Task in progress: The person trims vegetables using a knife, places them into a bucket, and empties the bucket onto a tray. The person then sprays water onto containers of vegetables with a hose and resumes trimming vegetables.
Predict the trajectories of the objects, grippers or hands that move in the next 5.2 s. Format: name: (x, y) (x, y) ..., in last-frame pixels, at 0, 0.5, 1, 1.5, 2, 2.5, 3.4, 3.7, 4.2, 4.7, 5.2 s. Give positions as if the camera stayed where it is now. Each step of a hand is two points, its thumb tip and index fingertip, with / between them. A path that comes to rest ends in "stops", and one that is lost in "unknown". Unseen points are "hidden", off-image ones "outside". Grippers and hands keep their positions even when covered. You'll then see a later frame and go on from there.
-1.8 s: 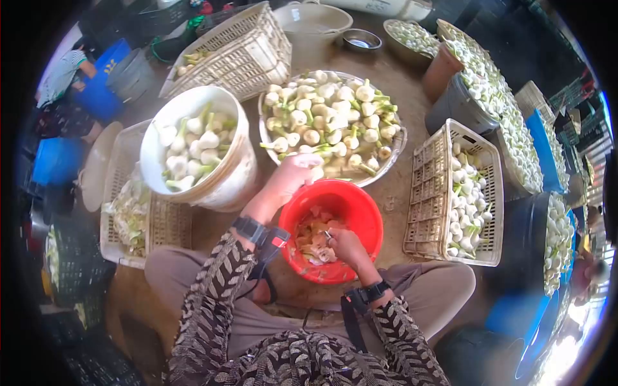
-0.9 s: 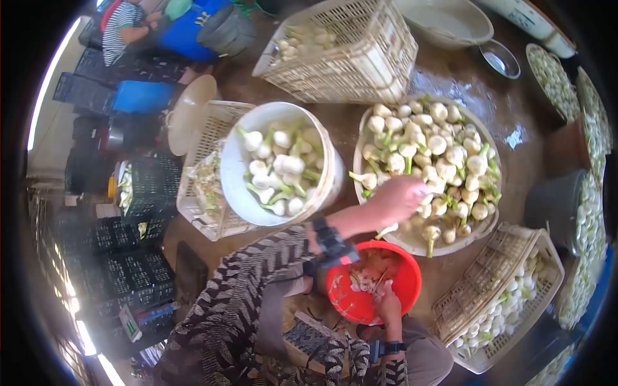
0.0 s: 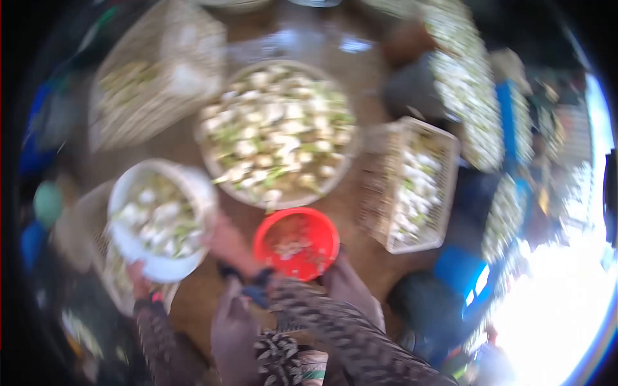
white plastic bucket: (162, 220) (187, 243) (198, 251) (272, 333) (482, 357) (526, 306) (528, 204) (520, 171) (499, 150) (518, 142) (498, 147)
batch of trimmed garlic bulbs: (159, 220) (185, 239) (198, 253) (267, 326) (455, 354) (490, 302) (483, 210) (478, 178) (456, 155) (467, 136) (462, 137)
left hand: (141, 260)/(143, 253) (180, 288)/(177, 285) (168, 300)/(165, 284) outside/(187, 347) outside (521, 339)/(521, 322) (541, 220)/(537, 211) (532, 176)/(526, 168) (512, 140)/(507, 133) (519, 126)/(510, 123) (473, 164)/(464, 172)
right hand: (204, 235)/(216, 212) (230, 230)/(231, 219) (252, 254)/(256, 242) (352, 351)/(354, 335) (486, 362)/(481, 354) (525, 327)/(521, 321) (529, 231)/(524, 230) (522, 195)/(518, 196) (500, 177)/(494, 174) (525, 149)/(523, 151) (523, 144)/(521, 154)

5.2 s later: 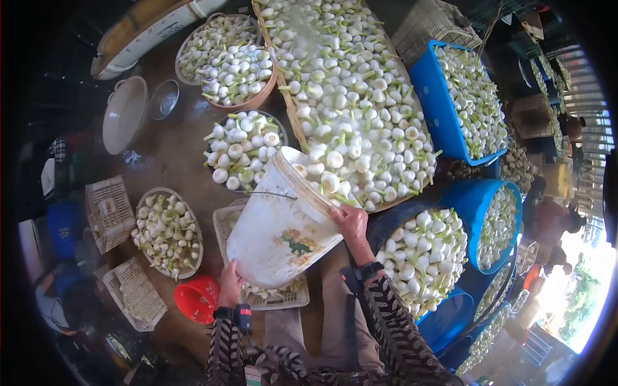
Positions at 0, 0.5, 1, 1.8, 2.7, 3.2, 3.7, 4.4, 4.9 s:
white plastic bucket: (285, 222) (311, 190) (335, 77) (353, 130) (333, 164) (314, 157) (213, 253) (221, 259) (224, 257)
batch of trimmed garlic bulbs: (333, 174) (336, 124) stops
left hand: (231, 258)/(239, 260) (244, 261)/(250, 263) (253, 131)/(266, 137) (280, 170)/(272, 172) (214, 228)/(215, 228) (161, 215)/(173, 217) (179, 315)/(183, 303) (189, 308)/(196, 312) (213, 310)/(208, 306)
right hand: (330, 206)/(344, 215) (350, 131)/(364, 145) (356, 16)/(365, 34) (394, 94)/(396, 112) (396, 135)/(401, 154) (292, 217)/(318, 225) (304, 146)/(300, 138) (365, 90)/(366, 80) (340, 75)/(347, 71)

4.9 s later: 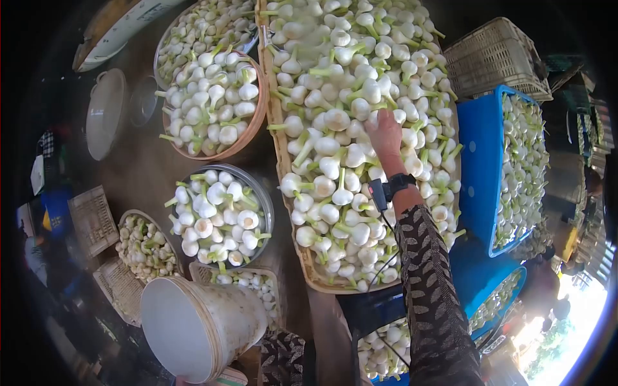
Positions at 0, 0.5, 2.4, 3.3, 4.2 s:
white plastic bucket: (201, 326) (200, 325) (205, 326) (160, 384) (119, 318)
left hand: (194, 379)/(189, 374) (192, 376)/(187, 367) (189, 377)/(188, 370) outside (135, 334)/(135, 333)
right hand: (366, 120)/(379, 116) (342, 106)/(346, 89) (394, 219)/(409, 207) (273, 359)/(278, 358) outside

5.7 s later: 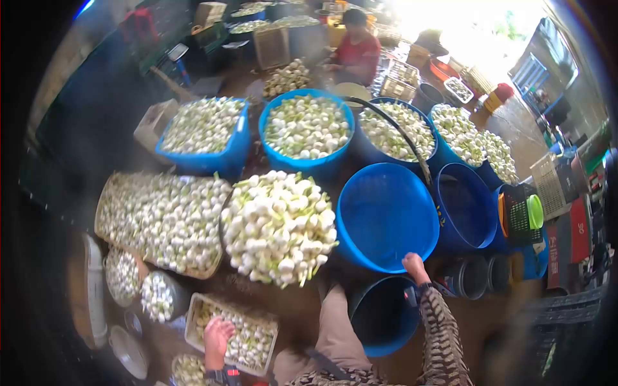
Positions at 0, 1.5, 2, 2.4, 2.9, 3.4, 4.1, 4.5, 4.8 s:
black water hose: (410, 145) (400, 153) (391, 152) (382, 144) (382, 153) (374, 192) (406, 256) (407, 244) (419, 232)
left hand: (216, 320)/(219, 315) (382, 129)/(385, 136) (373, 123)/(374, 129) (375, 117)/(373, 119) (349, 110)/(351, 115) (350, 123)/(347, 126) (423, 150)/(421, 155) (431, 148)/(428, 152) (434, 139)/(432, 143)
right hand: (402, 256)/(405, 258) (424, 191)/(426, 185) (416, 198)/(420, 195) (430, 228)/(434, 220) (444, 264)/(449, 257) (441, 293)/(443, 285) (415, 367)/(420, 359) (409, 366)/(416, 358) (420, 355)/(426, 347)

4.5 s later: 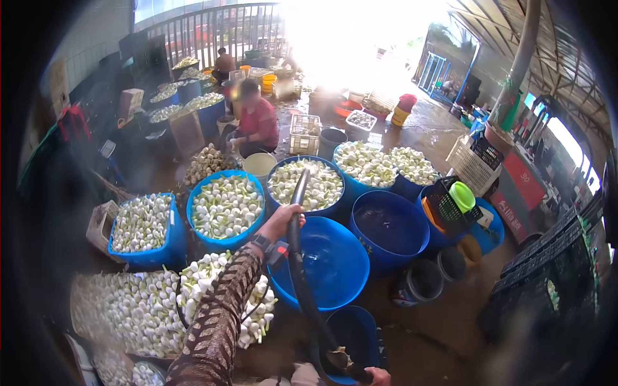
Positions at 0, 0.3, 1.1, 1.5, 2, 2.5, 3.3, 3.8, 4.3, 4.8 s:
black water hose: (300, 285) (309, 274) (314, 290) (273, 301) (255, 315) (246, 308) (194, 316) (174, 288) (173, 297) (177, 276)
left hand: (301, 205)/(302, 208) (308, 194)/(308, 197) (308, 212)/(307, 216) (248, 228)/(249, 231) (221, 254)/(223, 256) (207, 247)/(209, 250) (144, 261)/(144, 262) (137, 242)/(136, 244) (140, 256)/(141, 258) (144, 232)/(144, 233)
right hand: (362, 377)/(364, 369) (364, 366)/(366, 358) (369, 370)/(369, 364) (356, 366)/(355, 357) (351, 375)/(350, 364) (342, 376)/(344, 365) (301, 362)/(301, 354) (271, 338)/(272, 331) (272, 342)/(273, 335) (272, 334)/(273, 326)

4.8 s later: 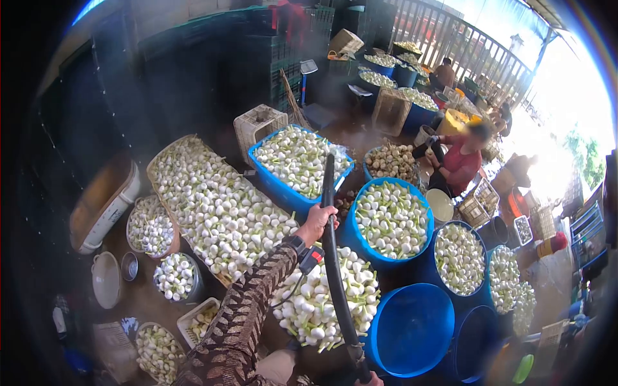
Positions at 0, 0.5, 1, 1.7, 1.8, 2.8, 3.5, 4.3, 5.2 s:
black water hose: (334, 278) (312, 266) (313, 287) (322, 273) (324, 278) (323, 299) (371, 355) outside outside
left hand: (335, 207)/(333, 207) (311, 199)/(307, 197) (313, 219)/(310, 219) (322, 201)/(318, 200) (325, 210)/(322, 209) (327, 230)/(325, 231) (398, 284)/(395, 286) (469, 339)/(465, 338) (410, 385)/outside
right hand: (358, 379)/(365, 375) (347, 367)/(355, 360) (351, 384)/(357, 379) (349, 372)/(356, 366) (352, 381)/(358, 375) outside outside outside outside

